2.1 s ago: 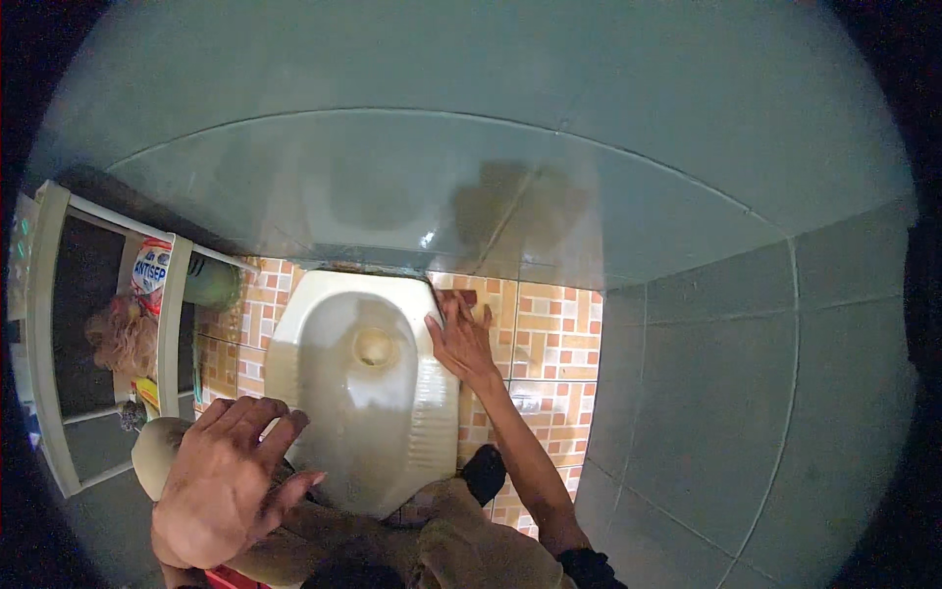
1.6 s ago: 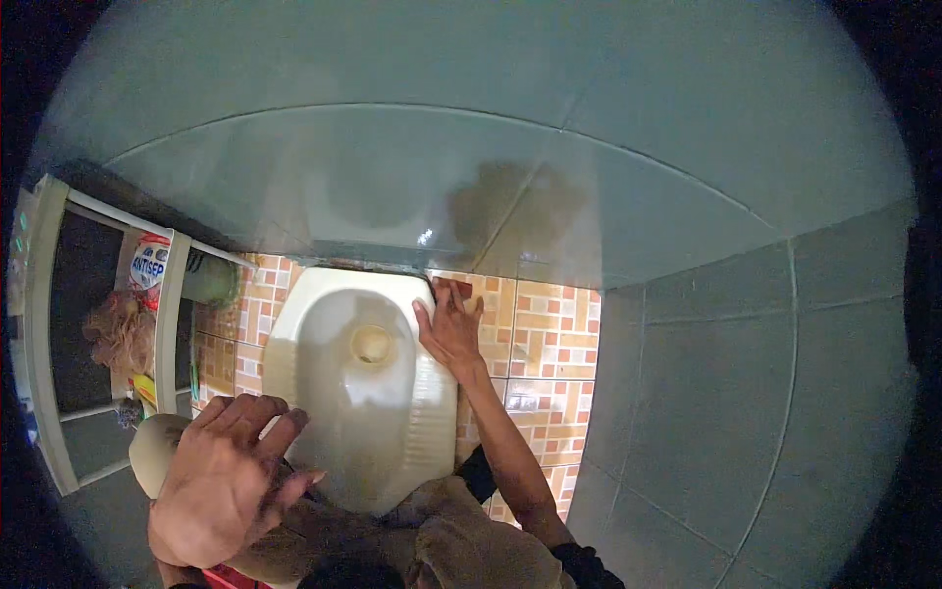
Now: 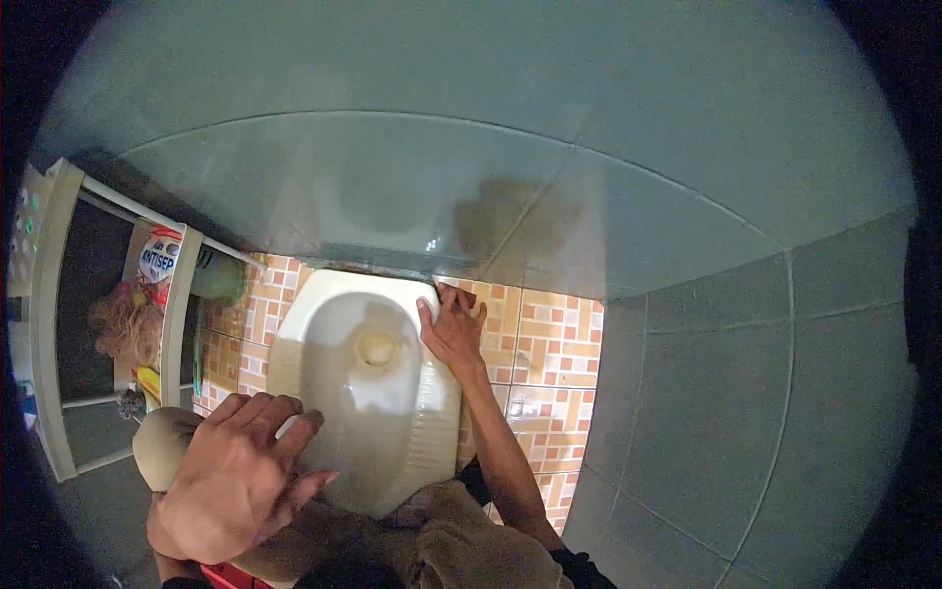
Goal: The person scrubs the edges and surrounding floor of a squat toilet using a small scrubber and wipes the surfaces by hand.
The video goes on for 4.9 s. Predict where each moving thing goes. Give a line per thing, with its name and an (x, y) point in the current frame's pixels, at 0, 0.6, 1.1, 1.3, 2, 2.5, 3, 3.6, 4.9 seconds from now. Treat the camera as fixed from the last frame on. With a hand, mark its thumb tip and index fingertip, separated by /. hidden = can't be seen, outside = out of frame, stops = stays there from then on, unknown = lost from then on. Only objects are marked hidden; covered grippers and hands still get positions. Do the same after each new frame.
small reddish-brown scrubber: (459, 296) (464, 292) (467, 292) (462, 297) (465, 297) (465, 290) (488, 308) (520, 316) (577, 310)
right hand: (426, 303)/(452, 284) (427, 305)/(450, 282) (426, 297)/(455, 281) (426, 305)/(455, 289) (424, 297)/(456, 286) (421, 294)/(451, 280) (469, 318)/(487, 302) (499, 330)/(514, 309) (568, 310)/(569, 304)

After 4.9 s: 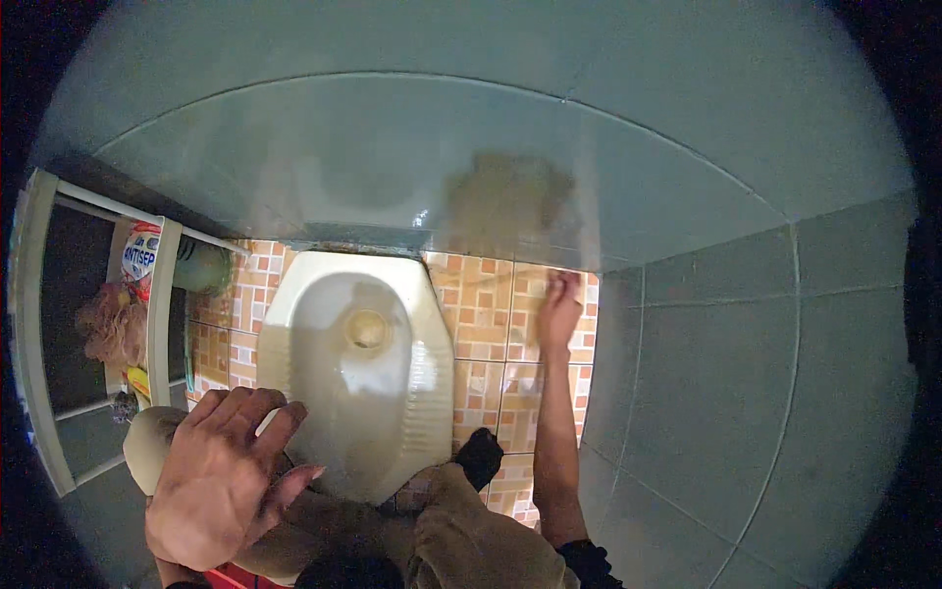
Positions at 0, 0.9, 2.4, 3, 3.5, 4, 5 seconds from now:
small reddish-brown scrubber: (565, 281) (562, 280) (469, 270) (535, 285) (459, 268) (495, 278) (477, 271)
right hand: (555, 281)/(556, 275) (548, 281)/(557, 276) (451, 285)/(460, 262) (508, 295)/(528, 271) (443, 285)/(447, 260) (474, 287)/(491, 265) (476, 282)/(471, 265)

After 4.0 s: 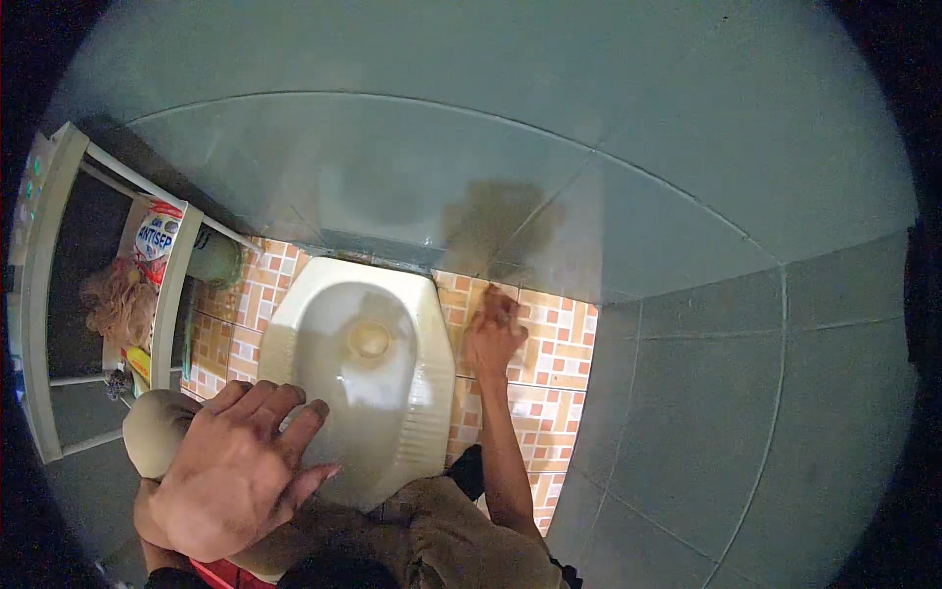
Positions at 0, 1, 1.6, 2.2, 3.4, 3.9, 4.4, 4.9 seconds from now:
small reddish-brown scrubber: (500, 302) (484, 293) (392, 265) (282, 255) (316, 265) (294, 318) (297, 305) (300, 297)
left hand: (326, 475)/(310, 417) (325, 479)/(318, 415) (305, 482)/(296, 422) (217, 495)/(204, 448) (220, 516)/(205, 474) (223, 525)/(209, 484) (224, 518)/(211, 482) (227, 519)/(218, 482)
right hand: (479, 309)/(498, 289) (482, 304)/(479, 288) (395, 278)/(388, 264) (294, 258)/(287, 253) (317, 276)/(322, 271) (294, 315)/(296, 311) (295, 302)/(298, 296) (296, 295)/(301, 290)

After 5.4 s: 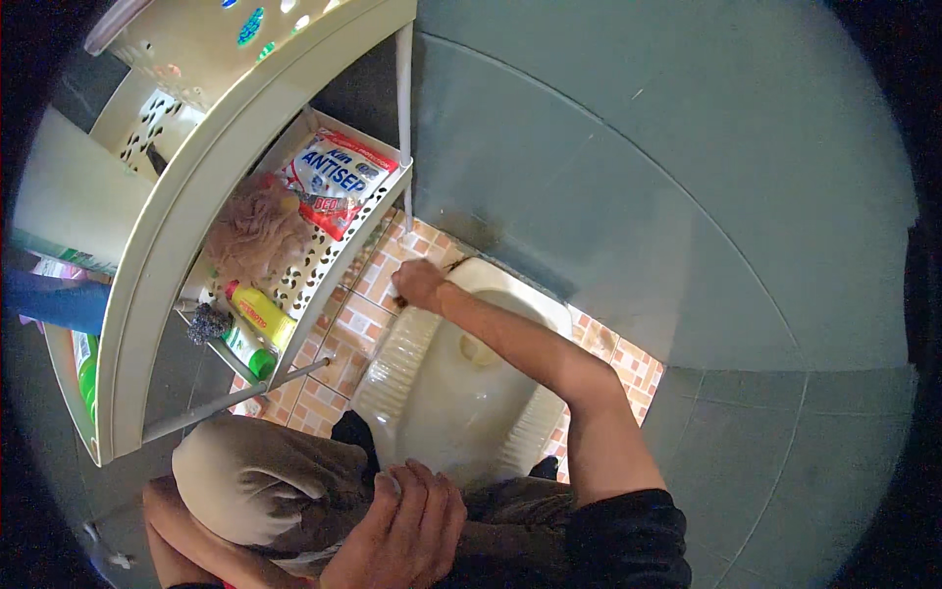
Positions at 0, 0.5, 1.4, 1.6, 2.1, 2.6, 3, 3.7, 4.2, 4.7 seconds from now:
small reddish-brown scrubber: (402, 297) (390, 312) (406, 294) (389, 317) (431, 276) (410, 296) (453, 265) (427, 247) (434, 272) (396, 313)
right hand: (399, 292)/(404, 284) (388, 312)/(394, 303) (401, 292)/(407, 284) (389, 319)/(396, 308) (433, 273)/(436, 268) (407, 292)/(414, 287) (451, 260)/(453, 257) (434, 249)/(434, 247) (434, 276)/(437, 270) (393, 308)/(399, 301)

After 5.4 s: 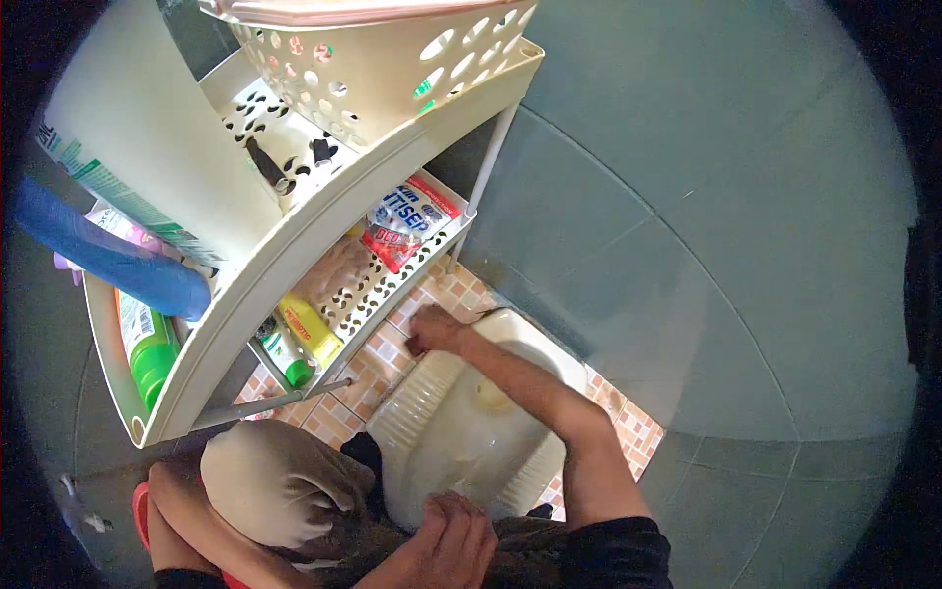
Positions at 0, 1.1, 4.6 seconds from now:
small reddish-brown scrubber: (415, 345) (406, 335) (476, 287)
right hand: (416, 349)/(422, 333) (408, 337)/(416, 326) (476, 302)/(477, 304)

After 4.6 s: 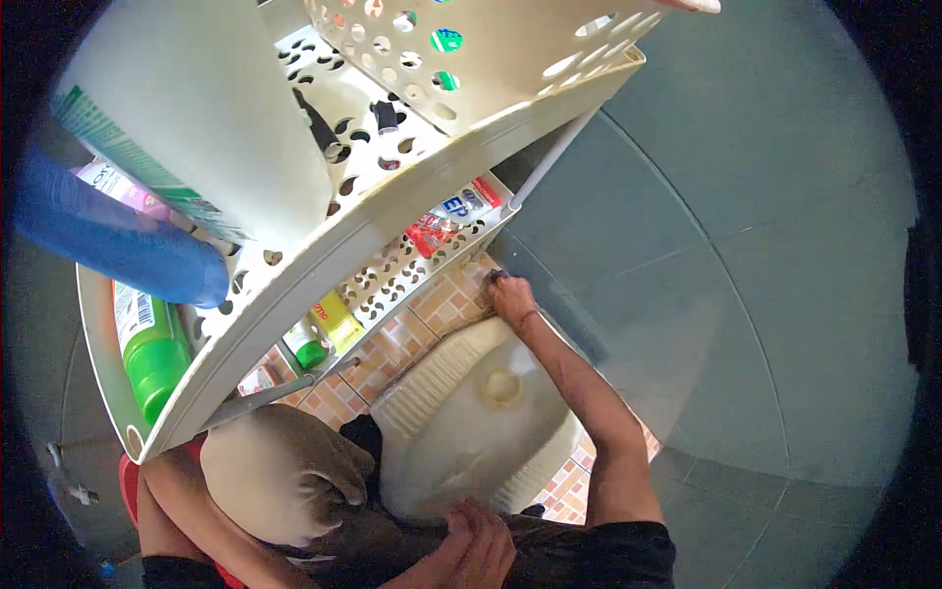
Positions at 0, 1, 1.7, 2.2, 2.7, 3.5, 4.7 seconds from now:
small reddish-brown scrubber: (496, 277) (486, 272) (491, 278) (487, 271) (474, 268) (497, 278) (507, 278)
right hand: (495, 291)/(495, 294) (481, 295)/(483, 288) (452, 294)/(472, 276) (483, 280)/(482, 279) (490, 274)/(489, 275) (494, 284)/(496, 288) (504, 283)/(504, 282)

